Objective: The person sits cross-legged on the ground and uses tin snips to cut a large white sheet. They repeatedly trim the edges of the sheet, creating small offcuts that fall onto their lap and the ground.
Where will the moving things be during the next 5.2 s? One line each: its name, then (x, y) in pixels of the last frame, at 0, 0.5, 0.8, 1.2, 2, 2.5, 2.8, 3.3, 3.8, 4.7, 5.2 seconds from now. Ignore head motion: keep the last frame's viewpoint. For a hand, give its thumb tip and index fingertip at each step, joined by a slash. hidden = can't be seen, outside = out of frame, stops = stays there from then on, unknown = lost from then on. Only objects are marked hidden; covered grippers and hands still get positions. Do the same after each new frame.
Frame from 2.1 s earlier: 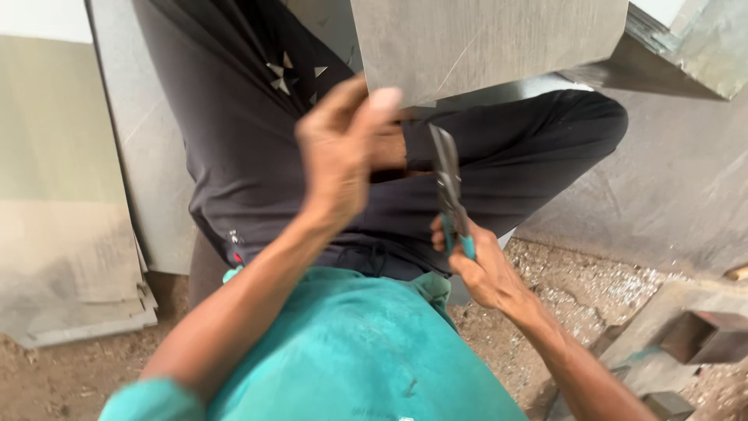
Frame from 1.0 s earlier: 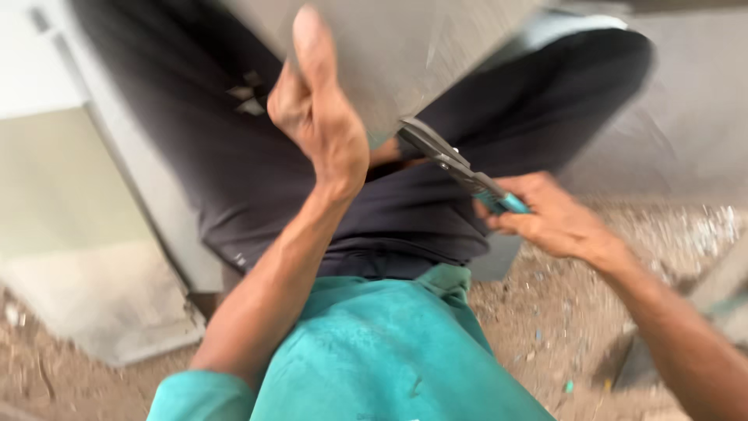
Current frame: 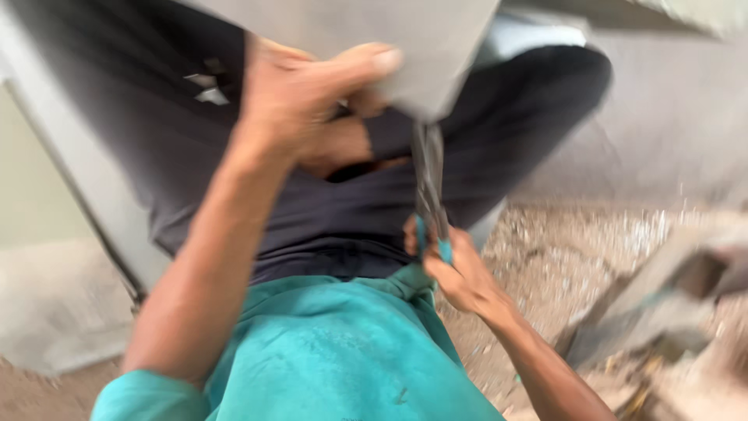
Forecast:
tin snips with teal handles: (430, 193) (378, 142) (381, 143) (400, 169) (448, 152) (422, 178) (422, 141) (372, 129) (376, 133) (311, 115) (328, 139)
grey, olive and white metal sheet: (374, 41) outside outside (369, 22) outside outside outside outside outside stops
left hand: (397, 52)/(389, 45) (299, 116)/(241, 29) (304, 119)/(244, 32) (282, 106)/(261, 89) (473, 88)/(466, 72) (361, 41)/(355, 40) outside outside unknown
right hand: (429, 259)/(410, 227) (415, 220)/(376, 166) (420, 220)/(383, 176) (424, 215)/(423, 214) (413, 222)/(406, 190) (444, 232)/(450, 205) (404, 212)/(393, 199) (379, 196)/(368, 188) (384, 200)/(373, 193) (329, 205)/(316, 182) (361, 204)/(354, 188)

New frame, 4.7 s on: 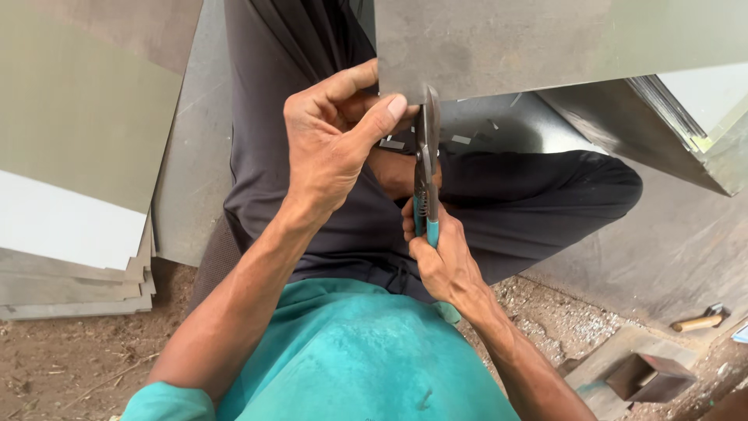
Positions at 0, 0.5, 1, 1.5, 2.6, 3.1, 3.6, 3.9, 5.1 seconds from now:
tin snips with teal handles: (428, 166) (426, 187) (484, 200) (478, 193) (490, 213) (491, 214) (423, 192) (414, 167) (450, 206)
grey, olive and white metal sheet: (549, 41) (456, 63) (408, 83) (425, 79) (444, 102) (433, 101) (419, 54) (435, 43) (471, 91)
left hand: (392, 106)/(384, 64) (374, 40)/(379, 85) (482, 142)/(478, 128) (494, 134)/(489, 130) (514, 168)/(504, 153) (518, 169)/(502, 160) (354, 123)/(324, 61) (362, 131)/(334, 61) (413, 137)/(406, 99)
right hand: (419, 242)/(407, 219) (439, 248)/(431, 232) (453, 267)/(450, 214) (459, 249)/(461, 239) (451, 269)/(445, 250) (451, 269)/(441, 257) (439, 267)/(415, 225) (442, 242)/(418, 203) (461, 281)/(449, 258)

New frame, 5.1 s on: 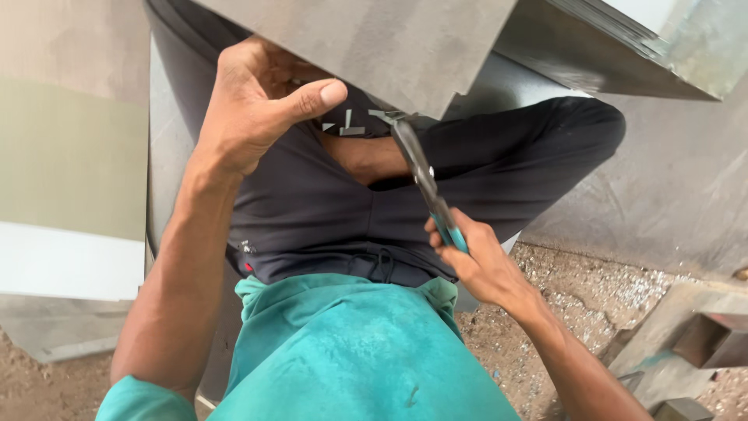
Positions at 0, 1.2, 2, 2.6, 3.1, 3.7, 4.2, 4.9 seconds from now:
tin snips with teal handles: (425, 181) (387, 163) (447, 202) (421, 159) (429, 137) (484, 225) (421, 169) (434, 169)
grey, olive and white metal sheet: (386, 44) (467, 46) outside outside outside (422, 0) (462, 41) (477, 52)
left hand: (341, 105)/(333, 73) (334, 108)/(308, 95) (427, 71)/(417, 53) (335, 96)/(338, 78) (328, 102)/(286, 97) (389, 30)/(379, 37) (354, 95)/(357, 82) outside/(353, 52)
right hand: (451, 256)/(437, 235) (407, 239)/(390, 211) (441, 257)/(438, 256) (456, 221)/(431, 189) (484, 179)/(479, 182) (475, 271)/(468, 269) (442, 241)/(422, 214) (459, 224)/(453, 217)

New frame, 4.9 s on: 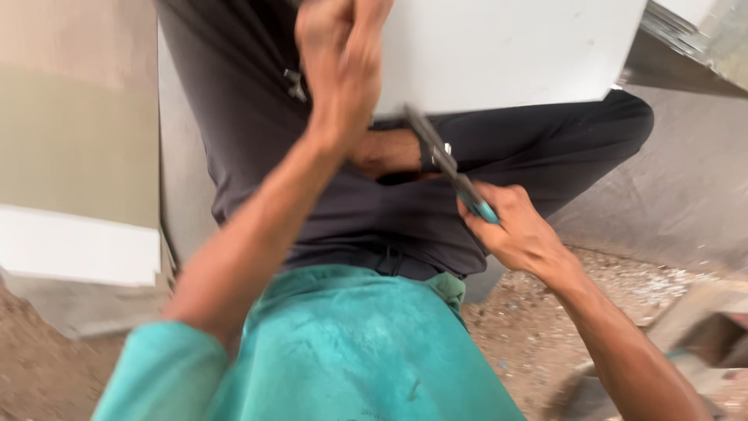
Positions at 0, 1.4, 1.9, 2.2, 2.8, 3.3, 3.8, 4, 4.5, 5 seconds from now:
tin snips with teal handles: (450, 166) (431, 162) (426, 151) (429, 164) (496, 191) (495, 186) (471, 186) (474, 200) (479, 168) (457, 150)
grey, olive and white metal sheet: (503, 49) (434, 34) (437, 31) (430, 34) (438, 20) (436, 34) outside outside outside outside
left hand: outside/(370, 47) (367, 116)/(338, 54) (369, 118)/(341, 55) (348, 112)/(334, 80) (540, 123)/(534, 115) (536, 131)/(532, 125) (524, 100)/(499, 85) (497, 120)/(479, 120) outside outside
right hand: (474, 224)/(468, 216) (452, 241)/(424, 189) (453, 223)/(434, 198) (450, 222)/(444, 211) (451, 251)/(450, 204) (454, 243)/(454, 204) (486, 239)/(494, 228) (472, 247)/(472, 236) (455, 223)/(447, 211) (439, 206)/(430, 195)

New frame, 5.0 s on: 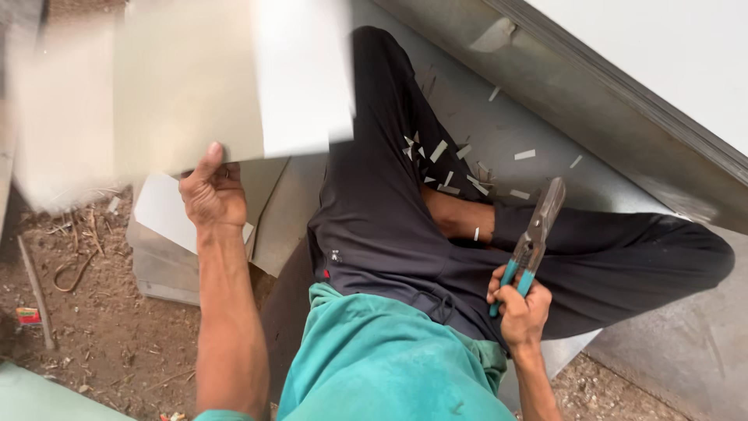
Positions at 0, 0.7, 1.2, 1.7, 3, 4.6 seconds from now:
tin snips with teal handles: (531, 243) (582, 291) (580, 287) (580, 280) (563, 320) (509, 340)
grey, olive and white metal sheet: (187, 88) (206, 144) stops
left hand: (212, 132)/(208, 134) (456, 174)/(487, 154) (474, 225)/(495, 214) outside (446, 201)/(493, 181) (409, 42)/outside
right hand: (502, 289)/(495, 277) (527, 313)/(523, 296) (524, 310)/(520, 292) (524, 305)/(521, 287) (496, 336)/(493, 318) (463, 355)/(462, 344)

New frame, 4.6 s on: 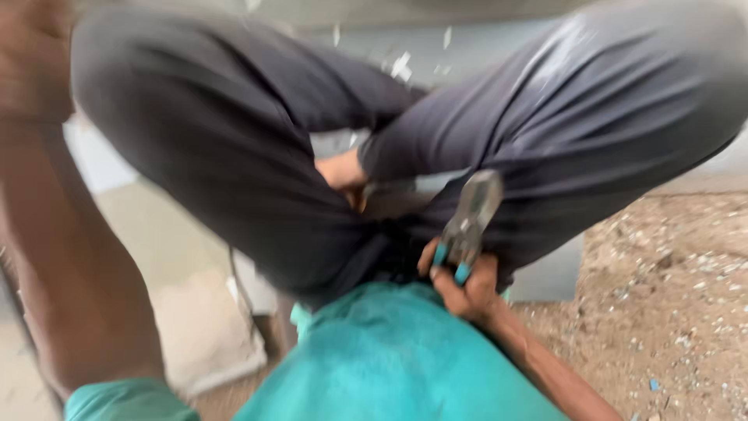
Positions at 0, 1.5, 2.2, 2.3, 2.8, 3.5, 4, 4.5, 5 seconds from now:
tin snips with teal handles: (467, 225) hidden hidden (479, 256) (452, 201) (456, 116) (393, 122) (367, 123) (381, 141)
plain white metal sheet: outside outside outside outside outside outside outside outside (340, 50)
left hand: (159, 36)/outside (329, 198)/(363, 182) (369, 58)/(390, 32) (342, 33)/outside (147, 141)/(130, 118) outside (270, 79)/(271, 67) (270, 82)/(278, 78) (230, 59)/(273, 100)
right hand: (439, 265)/(430, 256) (444, 273)/(434, 260) (444, 270)/(439, 254) (440, 277)/(434, 260) (430, 246)/(420, 232) (438, 168)/(432, 160) (417, 190)/(395, 171) (379, 178)/(372, 170) (404, 178)/(400, 171)

